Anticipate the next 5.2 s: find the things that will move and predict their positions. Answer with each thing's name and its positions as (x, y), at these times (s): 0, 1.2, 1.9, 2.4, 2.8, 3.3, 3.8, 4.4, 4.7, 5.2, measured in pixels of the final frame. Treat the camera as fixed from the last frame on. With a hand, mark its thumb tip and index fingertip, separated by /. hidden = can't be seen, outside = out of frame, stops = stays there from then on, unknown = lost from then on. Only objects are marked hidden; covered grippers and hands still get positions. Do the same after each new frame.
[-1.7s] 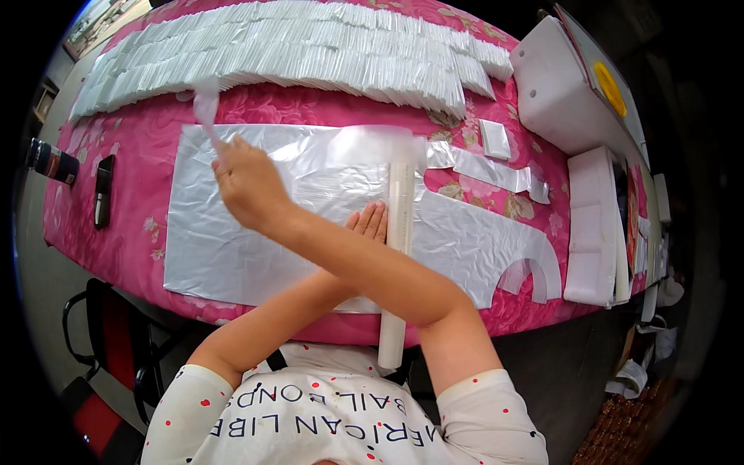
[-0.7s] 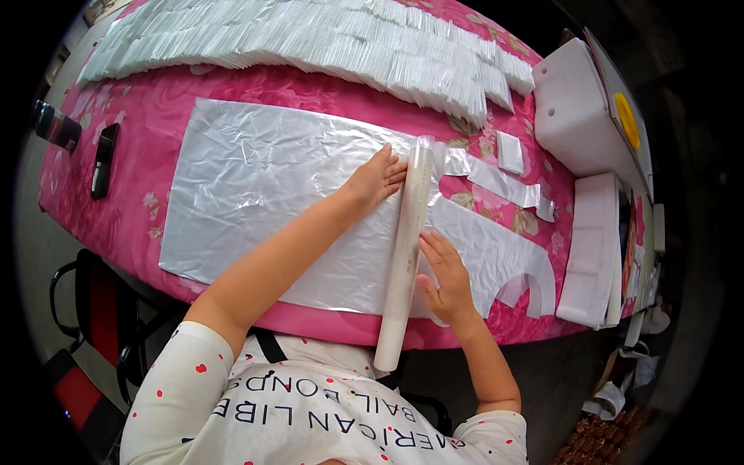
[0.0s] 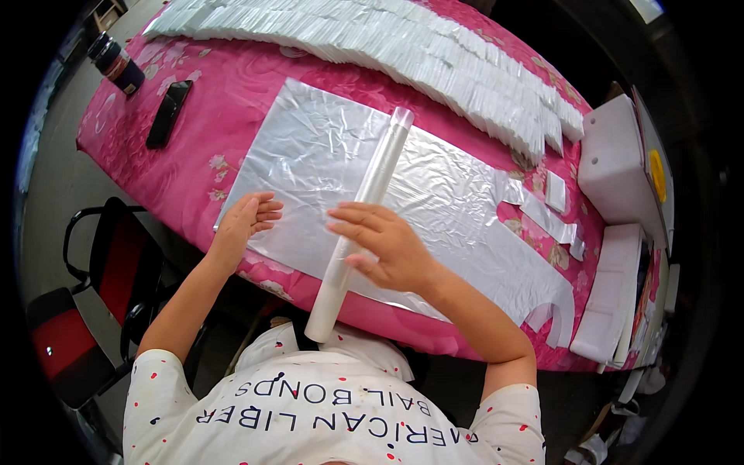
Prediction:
white plastic tube: (358, 221) (309, 207) (341, 264) (336, 271) (312, 330) (378, 271) (392, 263) (481, 224) (440, 262) (417, 196)
thin white plastic apron: (360, 209) (319, 184) (367, 247) (366, 250) (467, 256) (404, 241) (418, 233) (406, 233) (400, 245) (394, 244)
left hand: (252, 196)/(271, 194) (239, 279)/(295, 281) (294, 303)/(304, 325) (292, 314)/(300, 329) (259, 354)/(262, 342) (358, 264)/(367, 240) (358, 335)/(381, 291) (363, 342)/(392, 304) (354, 328)/(389, 310) (364, 329)/(393, 317)
right hand: (344, 267)/(330, 223) (323, 142)/(333, 130) (453, 189)/(452, 181) (433, 204)/(433, 207) (536, 223)/(533, 225) (467, 192)/(468, 191) (474, 188)/(476, 181) (489, 264)/(505, 242) (463, 297)/(472, 268) (438, 214)/(437, 187)

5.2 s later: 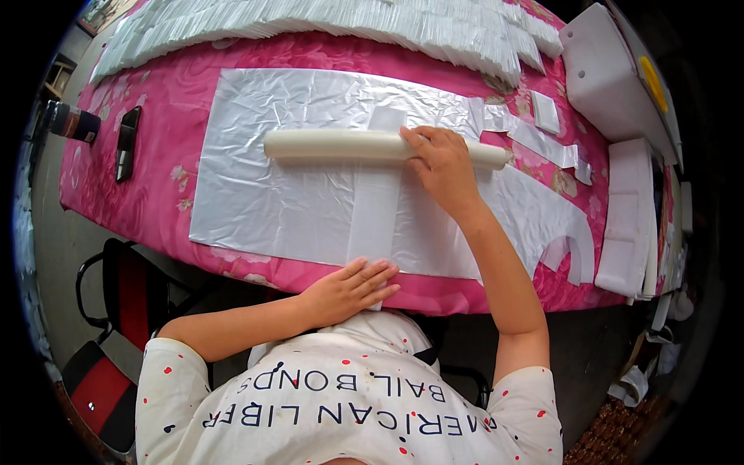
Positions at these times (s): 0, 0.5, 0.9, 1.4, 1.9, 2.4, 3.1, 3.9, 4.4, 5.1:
white plastic tube: (386, 146) (388, 125) stops
thin white plastic apron: (377, 203) (376, 212) (374, 226) (380, 183) (385, 183) (384, 184) (370, 235) (369, 207) (380, 207) (369, 200)
left hand: (365, 301)/(393, 283) (351, 305)/(375, 291) (344, 275)/(367, 243) (355, 226)/(349, 176) (384, 259)/(375, 200) (364, 229)/(375, 190) (347, 274)/(368, 252) (346, 221)/(336, 177) (390, 243)/(370, 179) (303, 291)/(312, 277)
right hand: (415, 160)/(405, 132) (406, 243)/(377, 221) (392, 253)/(377, 236) (394, 211)/(392, 218) (390, 221)/(400, 210) (406, 206)/(392, 178) (394, 256)/(378, 245) (387, 211)/(394, 231) (387, 213)/(393, 229) (334, 219)/(342, 176)

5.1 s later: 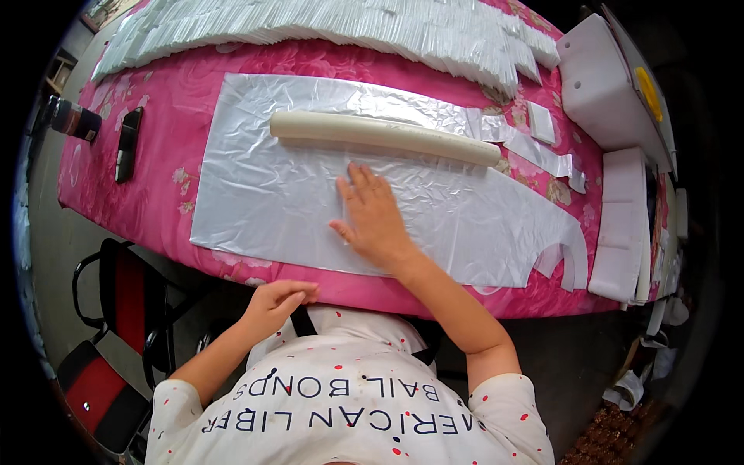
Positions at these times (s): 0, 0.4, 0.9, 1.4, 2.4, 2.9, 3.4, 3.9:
thin white plastic apron: (367, 207) (273, 284) (481, 151) (539, 118) stops
thin white plastic apron: (401, 186) (401, 186) (401, 186) (401, 186) (380, 183) (368, 186) (406, 195) (415, 191)
left hand: (302, 295)/(311, 281) (271, 297)/(278, 295) (320, 288)/(326, 267) (329, 283)/(335, 261) (314, 174)/(296, 125) (248, 159)/(234, 119) (237, 157)/(230, 118) (231, 156)/(227, 118)
right hand: (333, 225)/(342, 183) (255, 310)/(245, 271) (497, 163)/(497, 163) (531, 121)/(543, 113) (471, 146)/(476, 131) (459, 143)/(468, 130) (500, 166)/(501, 153) (578, 188)/(577, 177)

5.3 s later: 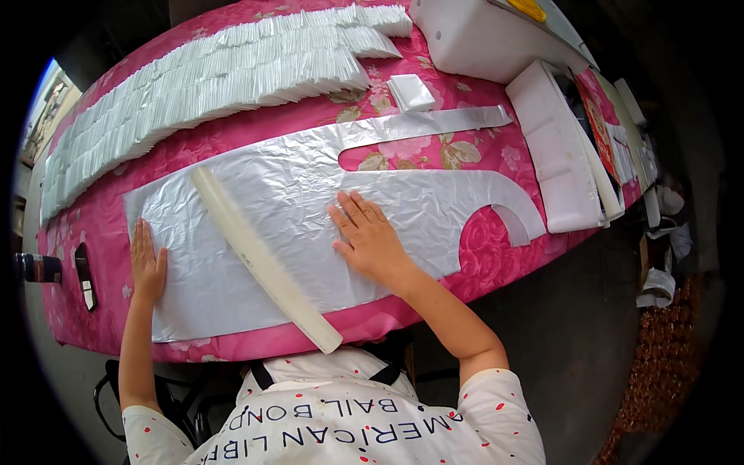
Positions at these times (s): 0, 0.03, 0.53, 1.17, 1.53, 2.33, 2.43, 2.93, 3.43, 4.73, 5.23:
thin white plastic apron: (308, 227) (307, 227) (316, 225) (316, 231) (331, 227) (340, 222) (338, 221) (346, 223) (345, 224) (325, 218) (315, 229)
left hand: (160, 250)/(143, 222) (160, 250)/(143, 222) (159, 247)/(143, 220) (274, 291)/(265, 242) (342, 280)/(354, 228) (417, 261)/(417, 251) (418, 263)/(418, 253) (423, 265)/(421, 253) (440, 254)/(437, 245) unknown
right hand: (343, 241)/(339, 206) (348, 238)/(345, 201) (496, 200)/(507, 179) (496, 202)/(504, 189) (510, 197)/(519, 190) (503, 202)/(511, 199) (502, 208)/(512, 206) (530, 201)/(536, 188) (450, 243)/(444, 225) (495, 204)/(515, 192) (378, 244)/(386, 206)

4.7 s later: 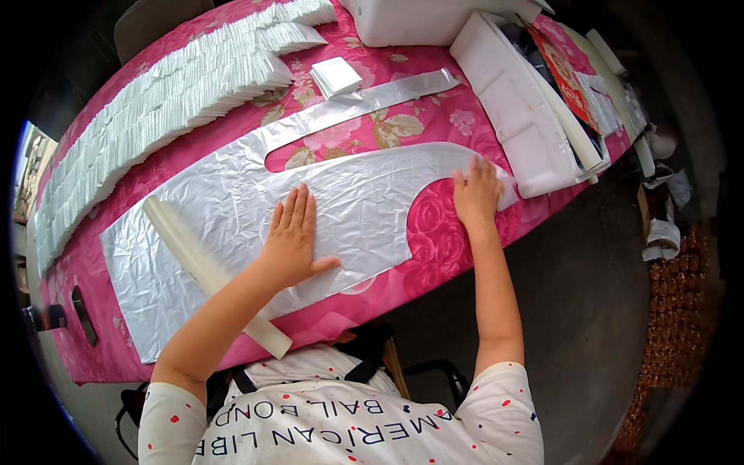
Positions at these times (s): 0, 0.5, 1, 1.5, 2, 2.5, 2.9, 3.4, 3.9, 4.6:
white plastic tube: (209, 279) (209, 279) (239, 268) (294, 245) (281, 248) (293, 244) (300, 242) (302, 248) (293, 248) (293, 248)
thin white plastic apron: (267, 223) (251, 237) (251, 237) (248, 240) (210, 256) (234, 251) (203, 263) (216, 249) (215, 248) (190, 255)
right hand: (455, 175)/(477, 159) (323, 241)/(323, 200) (422, 196)/(433, 160) (490, 177)/(493, 167) (313, 278)/(318, 265) (320, 338)/(345, 312) (321, 339)/(347, 317) (320, 345)/(345, 324) (266, 150)/(275, 173) (301, 15)/(277, 11)

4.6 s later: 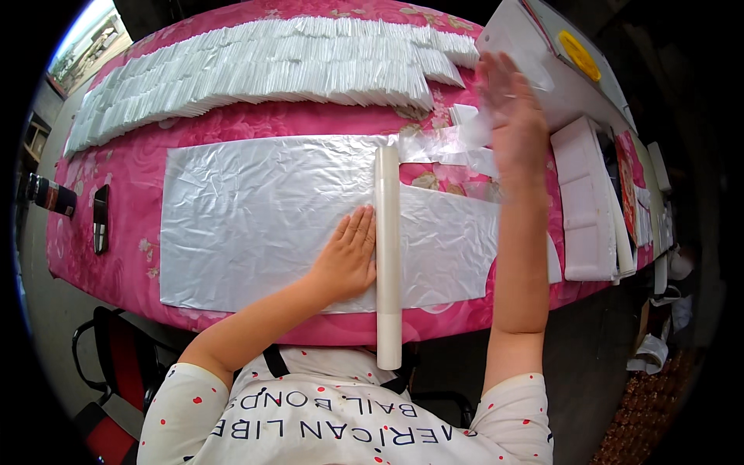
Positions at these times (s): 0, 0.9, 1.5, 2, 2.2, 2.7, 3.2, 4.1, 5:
white plastic tube: (389, 256) (392, 258) (365, 249) (245, 246) (224, 244) (207, 249) (277, 253) (282, 297) (287, 298)
thin white plastic apron: (302, 221) (272, 225) (279, 238) (205, 245) (196, 236) (174, 240) (245, 240) (278, 271) (283, 272)
left hand: (372, 260)/(371, 218) (354, 171)/(362, 159) (290, 164)/(305, 164) (169, 302)/(181, 291) (181, 320)/(175, 302) (193, 354)/(203, 321) (243, 345)/(260, 328) (241, 360)/(271, 359) (241, 364)/(271, 363)
right hand: (511, 79)/(488, 59) (372, 251)/(371, 218) (345, 274)/(336, 233) (245, 250)/(230, 222) (203, 249)/(189, 222) (167, 205)/(190, 175) (243, 202)/(261, 191) (323, 194)/(326, 195) (336, 189)/(339, 203)

